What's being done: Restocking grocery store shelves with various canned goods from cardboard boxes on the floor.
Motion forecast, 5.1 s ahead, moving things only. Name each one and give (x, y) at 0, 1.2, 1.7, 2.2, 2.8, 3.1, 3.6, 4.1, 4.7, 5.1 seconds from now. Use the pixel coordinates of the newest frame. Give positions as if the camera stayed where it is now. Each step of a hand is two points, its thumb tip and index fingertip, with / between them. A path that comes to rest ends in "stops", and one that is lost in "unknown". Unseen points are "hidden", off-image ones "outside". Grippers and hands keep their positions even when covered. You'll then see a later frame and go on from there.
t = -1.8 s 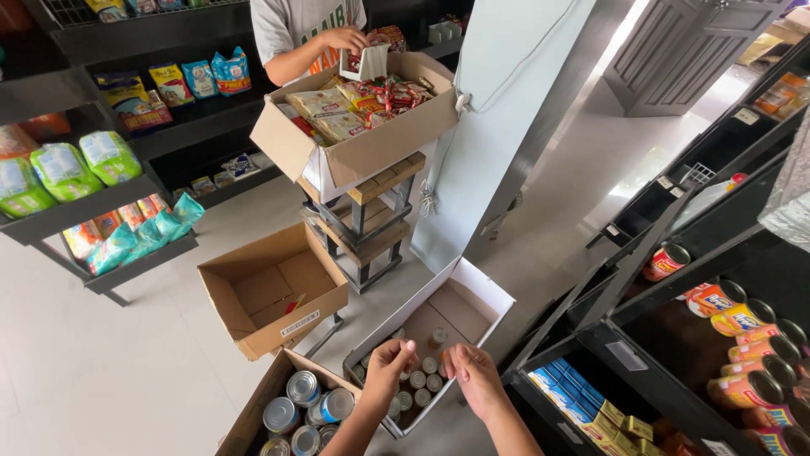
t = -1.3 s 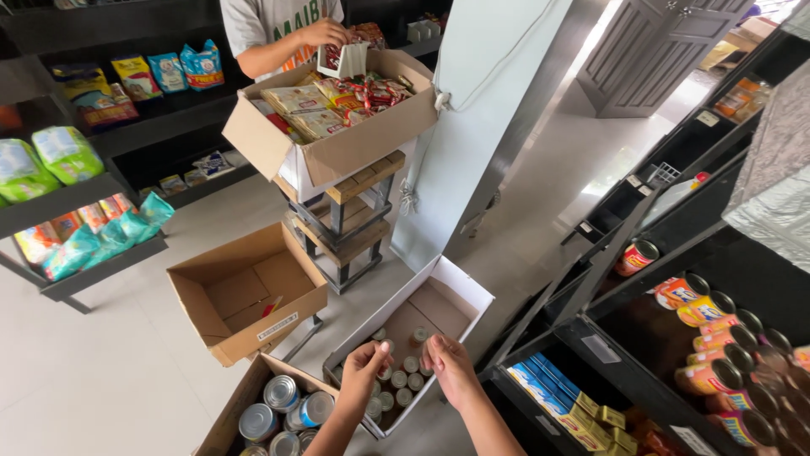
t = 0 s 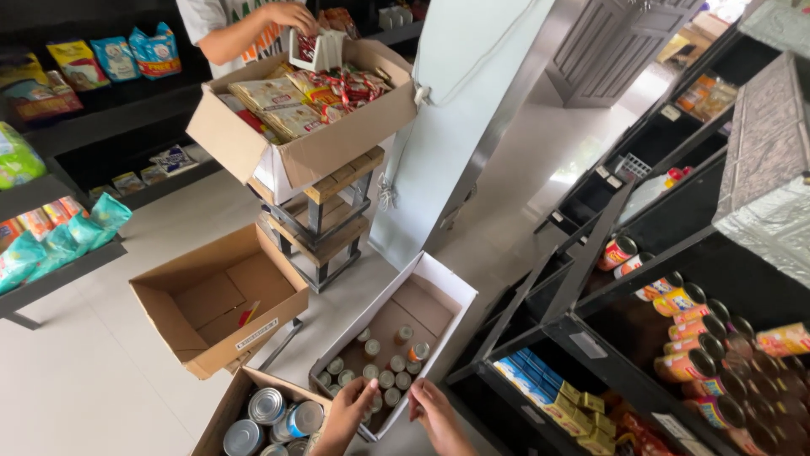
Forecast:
left hand: (375, 383)/(377, 398) (368, 383)/(361, 396) (370, 415)/(363, 423) (365, 432)/(356, 438) (352, 416)/(351, 426) (346, 413)/(345, 424) (339, 400)/(339, 408) (342, 396)/(342, 404) (334, 403)/(333, 412) (327, 401)/(326, 411)
right hand: (417, 386)/(413, 394) (409, 329)/(404, 332) (412, 343)/(410, 337) (410, 366)/(406, 355) (368, 400)/(363, 405) (358, 377)/(350, 378) (357, 356)/(346, 352) (354, 315)/(343, 306) (374, 235)/(369, 157) (364, 237)/(359, 167)

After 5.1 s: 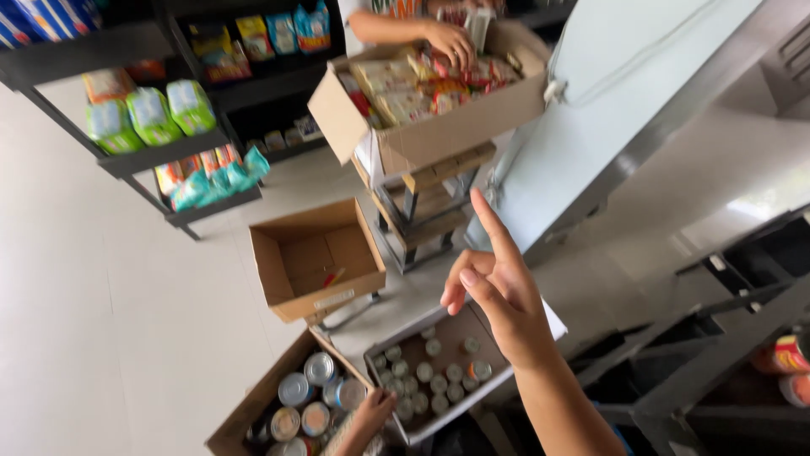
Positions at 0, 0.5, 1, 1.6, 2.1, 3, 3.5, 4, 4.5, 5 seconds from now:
yellow-labelled meat loaf can: (428, 332) (428, 332) (428, 332) (429, 350) (427, 347) (447, 353) (490, 381) (548, 428) outside outside
orange-labelled Argentina can: (477, 372) (477, 372) (477, 372) (477, 372) (483, 363) (495, 344) (535, 390) (579, 452) outside outside
left hand: (395, 390)/(393, 399) (413, 410)/(408, 416) (434, 376)/(426, 377) (441, 350)/(417, 342) (428, 351)/(423, 345) (436, 341)/(440, 346) (481, 361)/(480, 369) (551, 427)/(542, 406) outside outside
right hand: (464, 274)/(477, 195) (434, 360)/(434, 330) (471, 360)/(473, 341) (467, 352)/(472, 340) (460, 340)/(461, 331) (512, 330)/(501, 334) (559, 395)/(532, 391) outside/(574, 455) outside outside

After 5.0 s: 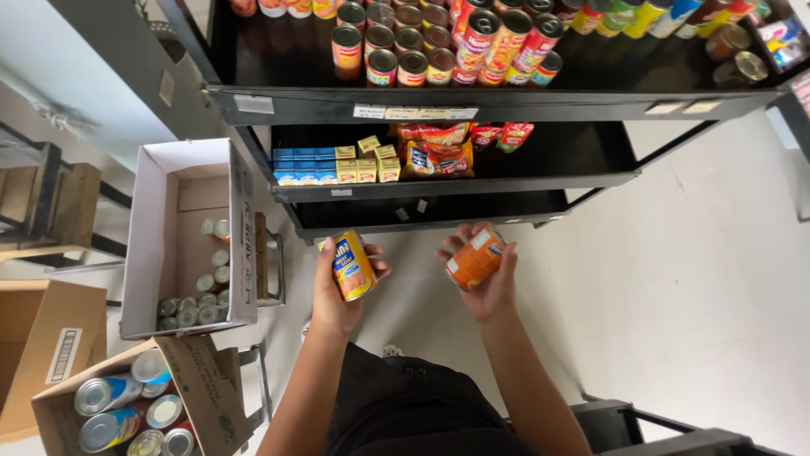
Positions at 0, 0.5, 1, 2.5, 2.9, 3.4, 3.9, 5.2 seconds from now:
yellow-labelled meat loaf can: (352, 265) (372, 249) (414, 247) (485, 317) (468, 365) (451, 392) outside (255, 176)
orange-labelled Argentina can: (476, 258) (447, 249) (461, 245) (492, 339) (466, 392) outside outside (333, 186)
left hand: (324, 239)/(362, 244) (354, 219)/(386, 238) (408, 218)/(424, 239) (482, 292)/(478, 311) (478, 350)/(458, 364) (469, 377)/(452, 381) (564, 433)/(536, 435) (263, 137)/(301, 166)
right hand: (518, 246)/(477, 234) (468, 238)/(450, 218) (482, 228)/(465, 217) (514, 331)/(510, 326) (489, 394)/(488, 387) outside outside (340, 160)/(333, 150)

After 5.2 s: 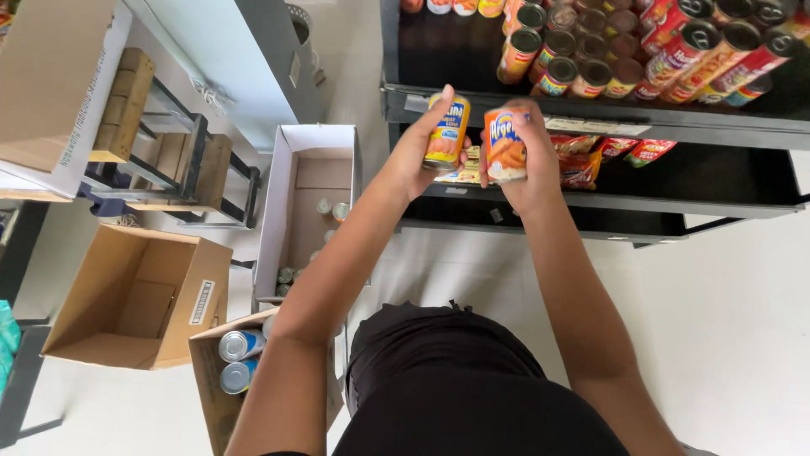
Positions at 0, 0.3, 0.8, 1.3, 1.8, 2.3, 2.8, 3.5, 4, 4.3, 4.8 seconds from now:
yellow-labelled meat loaf can: (445, 130) (455, 157) (469, 234) (454, 254) (467, 139) (492, 2) outside outside outside (498, 5) outside
orange-labelled Argentina can: (506, 144) (496, 168) (512, 216) (510, 243) (529, 107) (529, 50) (520, 18) (499, 53) (453, 16) (457, 12) (464, 10)
left hand: (446, 97)/(465, 128) (429, 119)/(464, 149) (437, 209)/(465, 220) (432, 230)/(454, 247) (419, 109)/(467, 126) (498, 1)/outside outside (474, 63)/(482, 39) (466, 29)/(446, 9) (468, 14)/outside (484, 30)/outside
right hand: (520, 118)/(507, 111) (506, 149)/(494, 142) (529, 198)/(509, 194) (510, 226)/(500, 224) (520, 114)/(534, 78) (515, 50)/(527, 9) (502, 33)/outside (494, 53)/(516, 30) (489, 19)/outside (483, 24)/outside (502, 38)/outside

